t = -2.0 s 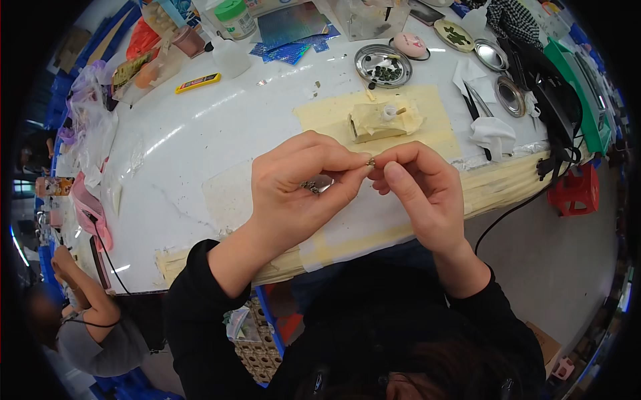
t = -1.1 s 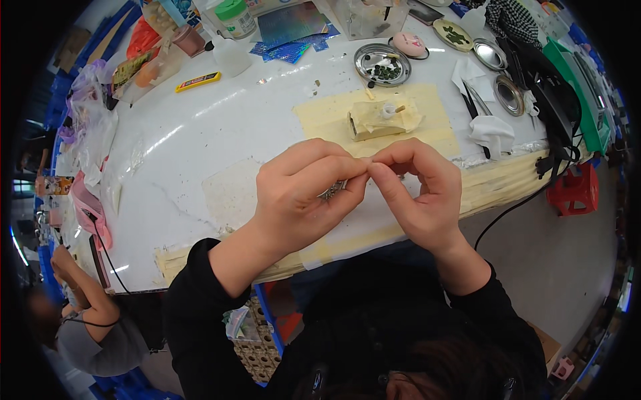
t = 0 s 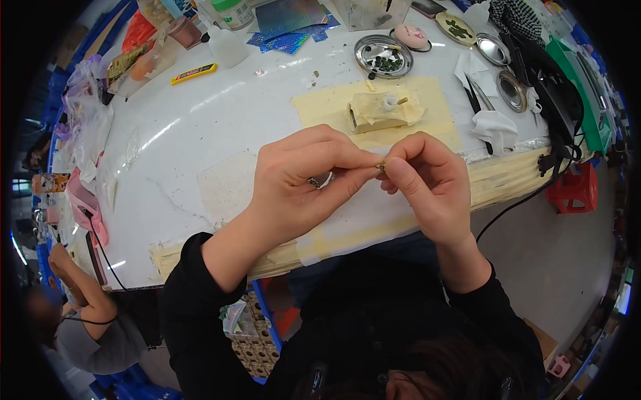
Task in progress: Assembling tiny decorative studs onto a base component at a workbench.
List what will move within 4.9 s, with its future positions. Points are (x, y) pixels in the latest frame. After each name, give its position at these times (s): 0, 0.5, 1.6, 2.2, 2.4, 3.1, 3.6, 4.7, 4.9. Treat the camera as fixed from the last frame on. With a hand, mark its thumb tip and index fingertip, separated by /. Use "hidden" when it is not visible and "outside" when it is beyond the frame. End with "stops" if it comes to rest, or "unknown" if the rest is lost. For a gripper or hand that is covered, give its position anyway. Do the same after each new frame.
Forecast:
tiny metal stud: (382, 167) (381, 168) (371, 161) (380, 170) (376, 165) (400, 156) (409, 158) hidden hidden
left hand: (363, 175)/(375, 159) (366, 175)/(375, 159) (356, 168)/(360, 159) (366, 177)/(370, 166) (359, 174)/(362, 164) (311, 160)/(310, 148) (305, 157)/(305, 149) (356, 163)/(357, 124) (356, 172)/(352, 125)
right hand: (389, 165)/(385, 167) (386, 162)/(386, 168) (379, 168)/(382, 161) (382, 169)/(383, 167) (381, 162)/(390, 163) (409, 161)/(409, 153) (421, 156)/(423, 151) (378, 160)/(378, 148) (371, 160)/(373, 154)

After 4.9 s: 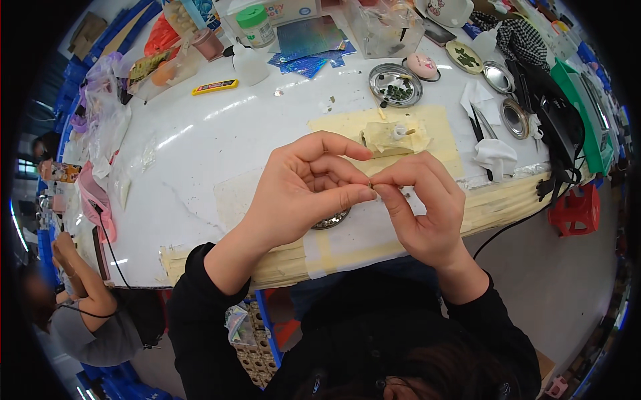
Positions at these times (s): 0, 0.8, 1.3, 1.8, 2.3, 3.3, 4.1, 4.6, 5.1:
tiny metal stud: (372, 186) (366, 174) (374, 188) (363, 172) (364, 173) (368, 181) (376, 182) (374, 183) (397, 181)
left hand: (365, 195)/(363, 152) (354, 185)/(357, 176) (362, 194)/(364, 186) (355, 181)/(358, 169) (350, 179)/(355, 169) (361, 189)/(364, 186) (355, 189)/(362, 183) (358, 187)/(362, 184) (325, 172)/(322, 167)
right hand: (378, 185)/(380, 180) (375, 188)/(375, 171) (380, 189)/(379, 177) (377, 186)/(372, 165) (374, 189)/(368, 167) (379, 188)/(374, 172) (381, 183)/(383, 172) (378, 186)/(381, 174) (408, 182)/(406, 173)

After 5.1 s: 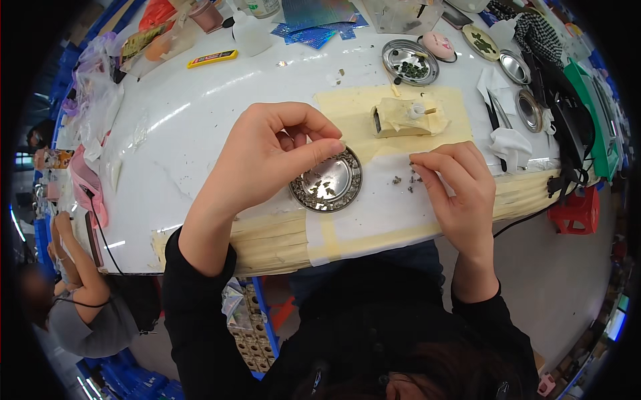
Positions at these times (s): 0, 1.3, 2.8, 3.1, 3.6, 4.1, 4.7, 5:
tiny metal stud: hidden (369, 174) (379, 176) (373, 165) (379, 164) (374, 158) (380, 162) (382, 169)
left hand: (334, 149)/(330, 143) (361, 169)/(356, 150) (366, 172)/(373, 172) (363, 167)/(365, 169) (362, 178)/(370, 157) (353, 164)/(363, 150) (357, 168)/(368, 154) (361, 171)/(372, 157)
right hand: (422, 166)/(421, 156) (378, 180)/(378, 168) (380, 183)/(386, 171) (380, 175)/(379, 157) (389, 170)/(388, 153) (394, 176)/(392, 157) (389, 175)/(387, 157) (386, 174)/(388, 168)

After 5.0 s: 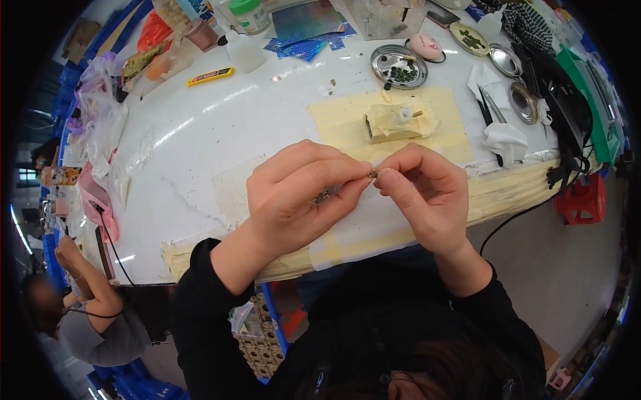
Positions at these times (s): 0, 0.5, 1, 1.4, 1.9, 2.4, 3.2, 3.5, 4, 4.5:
thin glue needle with yellow handle: (415, 114) (415, 114) (415, 114) (413, 111) (405, 161) stops
right hand: (378, 179)/(380, 173) (379, 179)/(382, 176) (420, 140)/(423, 131) (422, 117)/(427, 108) (428, 151)/(421, 140) unknown

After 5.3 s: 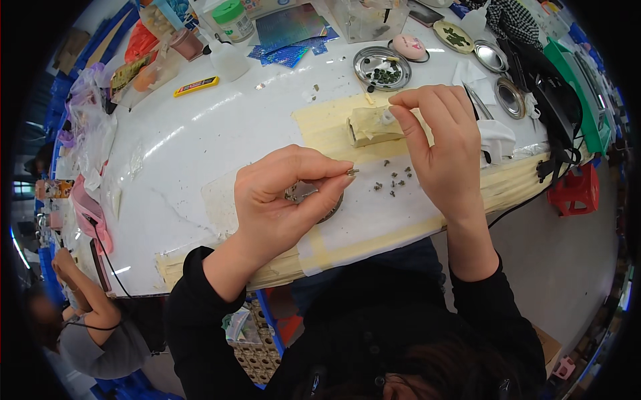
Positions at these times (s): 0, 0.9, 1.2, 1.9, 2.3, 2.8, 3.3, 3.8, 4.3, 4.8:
tiny metal stud: (352, 172) (350, 172) (348, 170) (353, 179) (355, 182) (356, 181) (349, 178) (355, 187) (346, 174) (350, 179)
left hand: (341, 181)/(346, 167) (332, 180)/(341, 167) (330, 179)/(340, 166) (335, 186)/(342, 174) (334, 190)/(342, 177) (336, 187)/(343, 176) (330, 183)/(339, 174) (337, 189)/(344, 180) (330, 179)/(335, 168) (336, 183)/(341, 175)
right hand: (403, 108)/(411, 103) (358, 176)/(363, 170) (361, 169)/(368, 166) (357, 187)/(366, 181) (364, 179)/(360, 183) (362, 178)/(356, 180) (351, 188)/(353, 174) (365, 181)/(352, 180) (351, 188)/(354, 171) (357, 183)/(351, 175)

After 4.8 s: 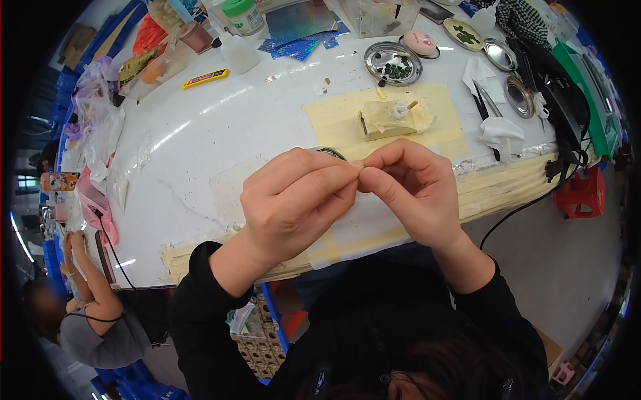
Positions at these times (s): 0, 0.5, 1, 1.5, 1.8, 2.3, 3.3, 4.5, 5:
right hand: (368, 176)/(362, 168) (371, 172)/(368, 170) (374, 168)/(365, 173) (371, 172)/(376, 170) (368, 172)/(369, 172) (370, 177)/(373, 170) (373, 177)/(376, 169) (378, 171)/(364, 157) (373, 172)/(366, 167)

